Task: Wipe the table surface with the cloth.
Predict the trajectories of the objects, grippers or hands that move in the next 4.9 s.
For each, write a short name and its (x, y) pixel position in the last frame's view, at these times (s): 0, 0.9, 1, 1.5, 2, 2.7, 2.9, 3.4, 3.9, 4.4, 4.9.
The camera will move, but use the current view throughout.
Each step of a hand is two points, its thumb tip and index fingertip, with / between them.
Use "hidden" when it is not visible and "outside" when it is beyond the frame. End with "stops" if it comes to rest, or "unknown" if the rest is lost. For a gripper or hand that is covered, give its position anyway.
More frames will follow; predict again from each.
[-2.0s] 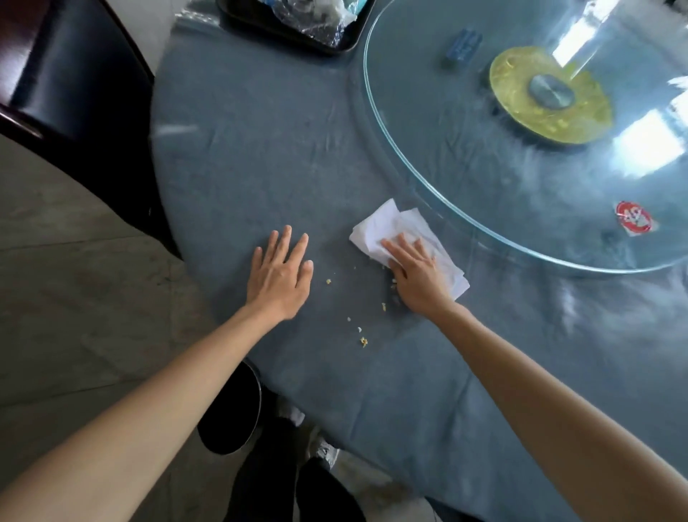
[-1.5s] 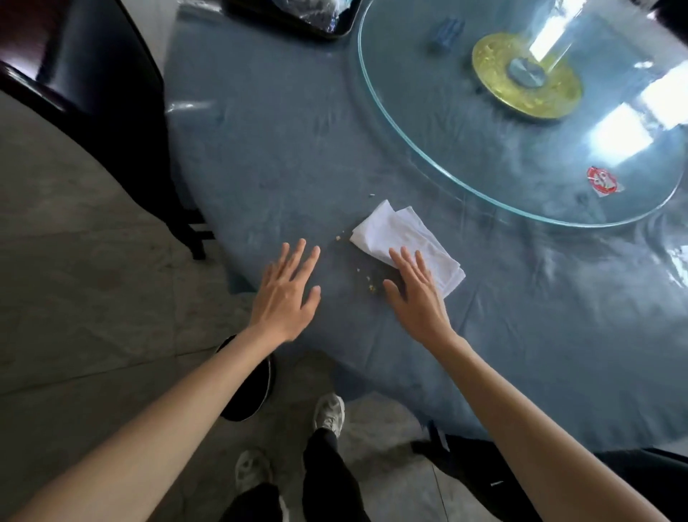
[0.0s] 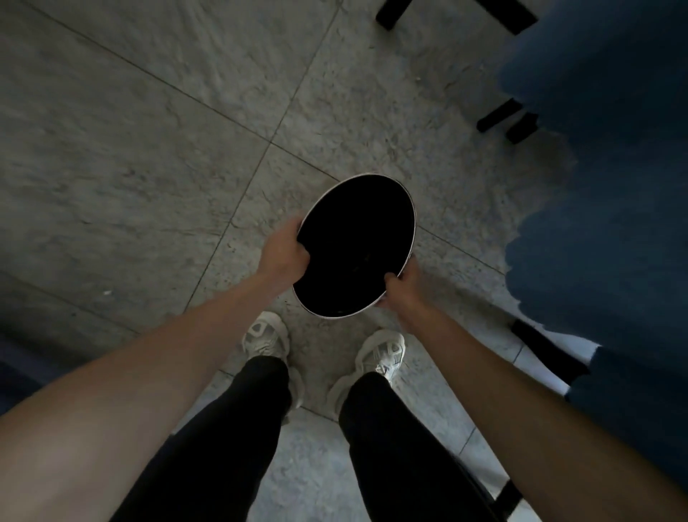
small black waste bin: (355, 246) (523, 438) (562, 429) outside outside hidden hidden hidden hidden hidden hidden
left hand: (303, 239)/(312, 233) outside/(255, 462) outside/(279, 444) outside outside unknown

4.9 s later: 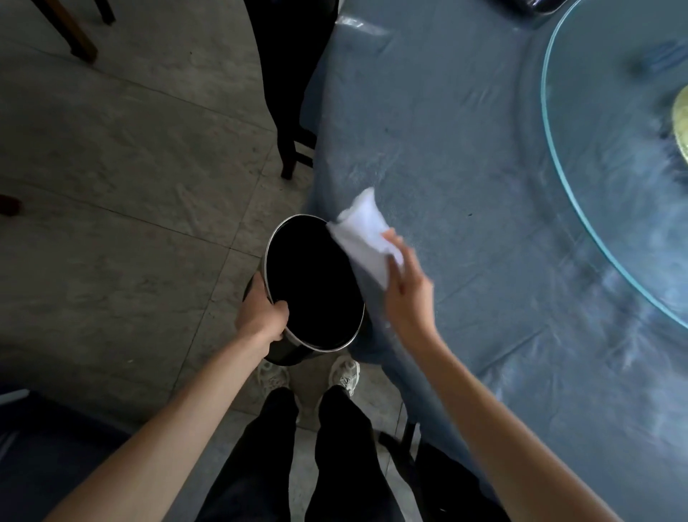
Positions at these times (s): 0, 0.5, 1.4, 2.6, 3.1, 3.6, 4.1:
white cloth: (365, 237) (327, 273) (322, 279) (64, 253) outside hidden outside
small black waste bin: (313, 284) (292, 293) (295, 297) (295, 309) stops
left hand: (278, 302)/(268, 273) (271, 308)/(264, 281) (273, 319)/(270, 297) (95, 288)/(68, 266) outside unknown
right hand: (391, 258)/(384, 236) (328, 299)/(319, 266) (335, 280)/(341, 273) (123, 269)/(119, 270) outside outside outside

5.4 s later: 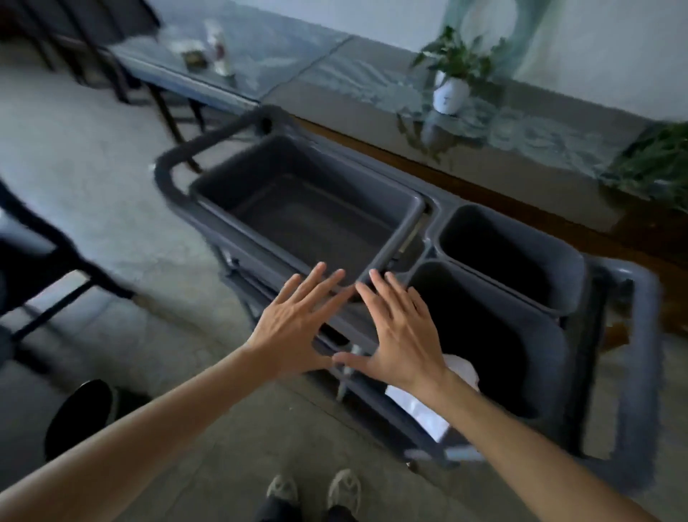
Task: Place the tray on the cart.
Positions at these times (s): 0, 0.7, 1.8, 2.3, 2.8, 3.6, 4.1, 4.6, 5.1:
right hand: (331, 355)/(361, 283) outside unknown

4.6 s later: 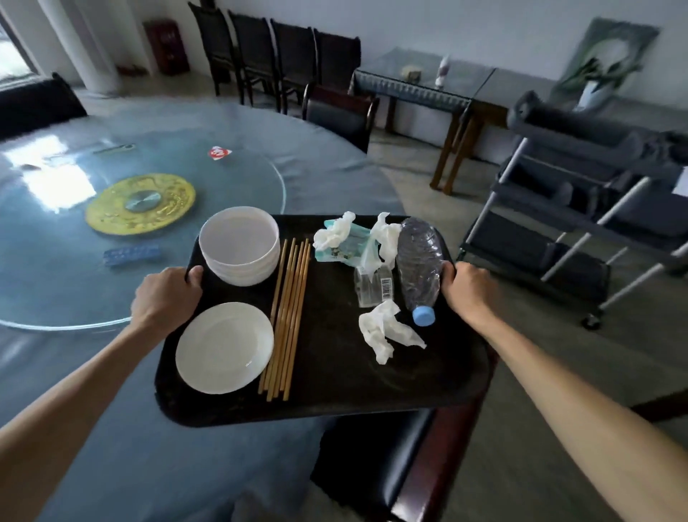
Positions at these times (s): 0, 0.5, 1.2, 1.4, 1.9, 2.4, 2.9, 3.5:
black tray with dishes and litter: (324, 317) (542, 300) (612, 205) (622, 175) (604, 129) (578, 130) (576, 135) (576, 135)
left hand: (197, 268)/(188, 295) (435, 241)/(425, 264) (545, 155)/(533, 169) (560, 130)/(552, 142) (553, 100)/(553, 101) (541, 103)/(536, 105) (538, 111)/(533, 111) (535, 112)/(532, 111)
right hand: (449, 261)/(457, 278) (684, 264)/(683, 285) outside outside (682, 121)/(678, 134) (644, 129)/(643, 141) (639, 133)/(642, 143) (634, 142)/(640, 143)

